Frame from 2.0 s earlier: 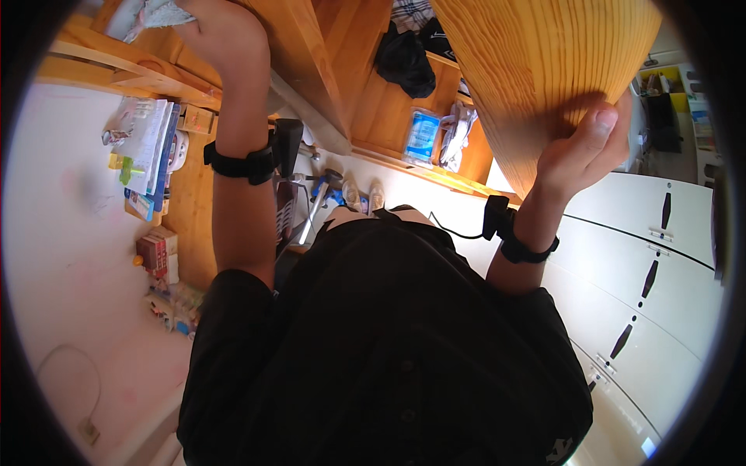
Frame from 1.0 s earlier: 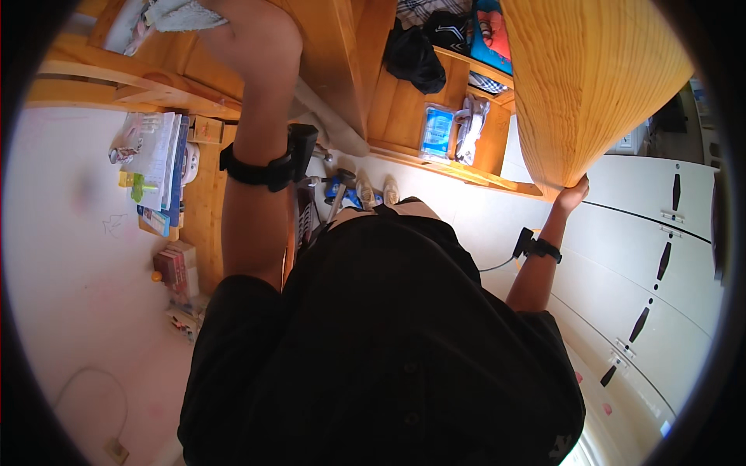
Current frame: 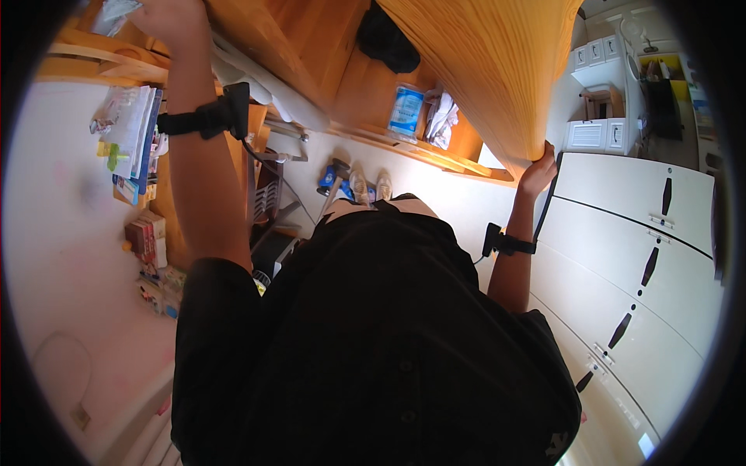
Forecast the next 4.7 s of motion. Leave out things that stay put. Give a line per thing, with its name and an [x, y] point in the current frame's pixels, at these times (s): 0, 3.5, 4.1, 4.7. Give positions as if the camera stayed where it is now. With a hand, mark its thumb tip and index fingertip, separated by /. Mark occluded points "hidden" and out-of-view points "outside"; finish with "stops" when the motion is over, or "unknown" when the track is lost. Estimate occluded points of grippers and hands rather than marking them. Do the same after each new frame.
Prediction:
light gray cleaning cloth: [118, 10] [82, 49] [98, 42] [121, 26]
right hand: [552, 146]/[538, 135] [521, 137]/[512, 138] [533, 142]/[521, 138] [545, 146]/[531, 143]

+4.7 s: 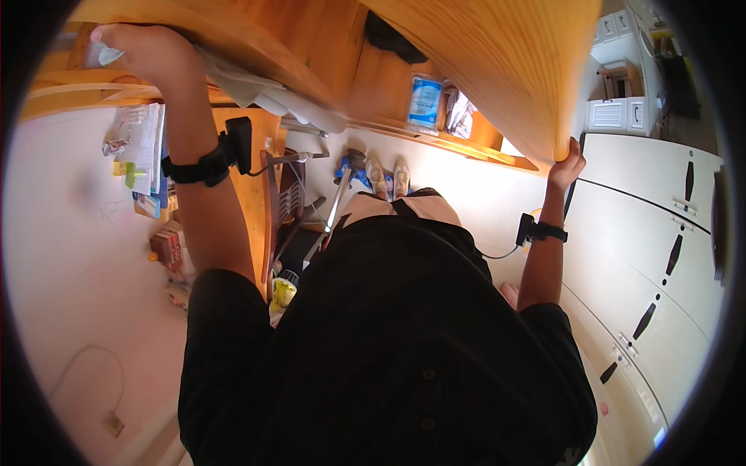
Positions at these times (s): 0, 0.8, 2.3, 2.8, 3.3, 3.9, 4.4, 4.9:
light gray cleaning cloth: [108, 54] [163, 19] [119, 20] [116, 34] [113, 48] [111, 66] [119, 68] [126, 70]
left hand: [102, 35]/[127, 17] [162, 5]/[170, 3] [114, 5]/outside unknown
right hand: [576, 142]/[562, 138] [585, 152]/[573, 142] [566, 132]/[556, 124] [553, 136]/[550, 125] [549, 138]/[545, 126] [548, 143]/[548, 134] [560, 149]/[547, 146] [561, 154]/[548, 148]

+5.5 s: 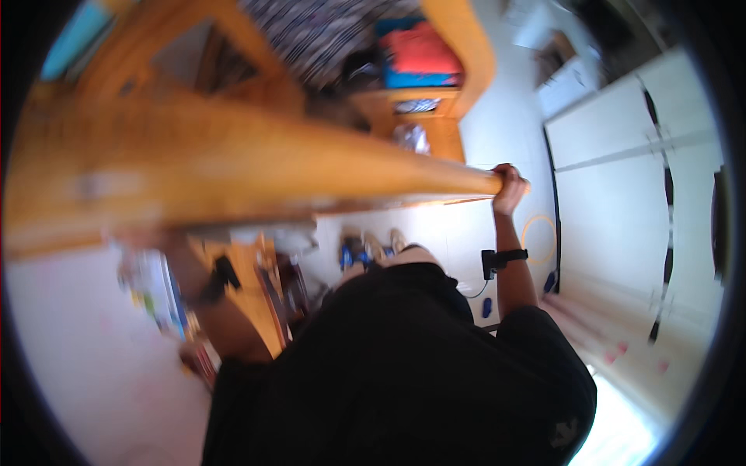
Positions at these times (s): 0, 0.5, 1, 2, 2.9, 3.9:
light gray cleaning cloth: [114, 248] [111, 239] [111, 239] [111, 237] [130, 231] [110, 234]
left hand: [134, 199]/[118, 206] [96, 225]/[97, 193] [89, 226]/[92, 211] [100, 217]/[109, 192] [136, 213]/[135, 195] [114, 204]/[104, 200]
right hand: [508, 171]/[498, 170] [477, 157]/[465, 157] [460, 160]/[452, 160] [493, 159]/[482, 162] [516, 164]/[496, 164] [501, 158]/[481, 161]

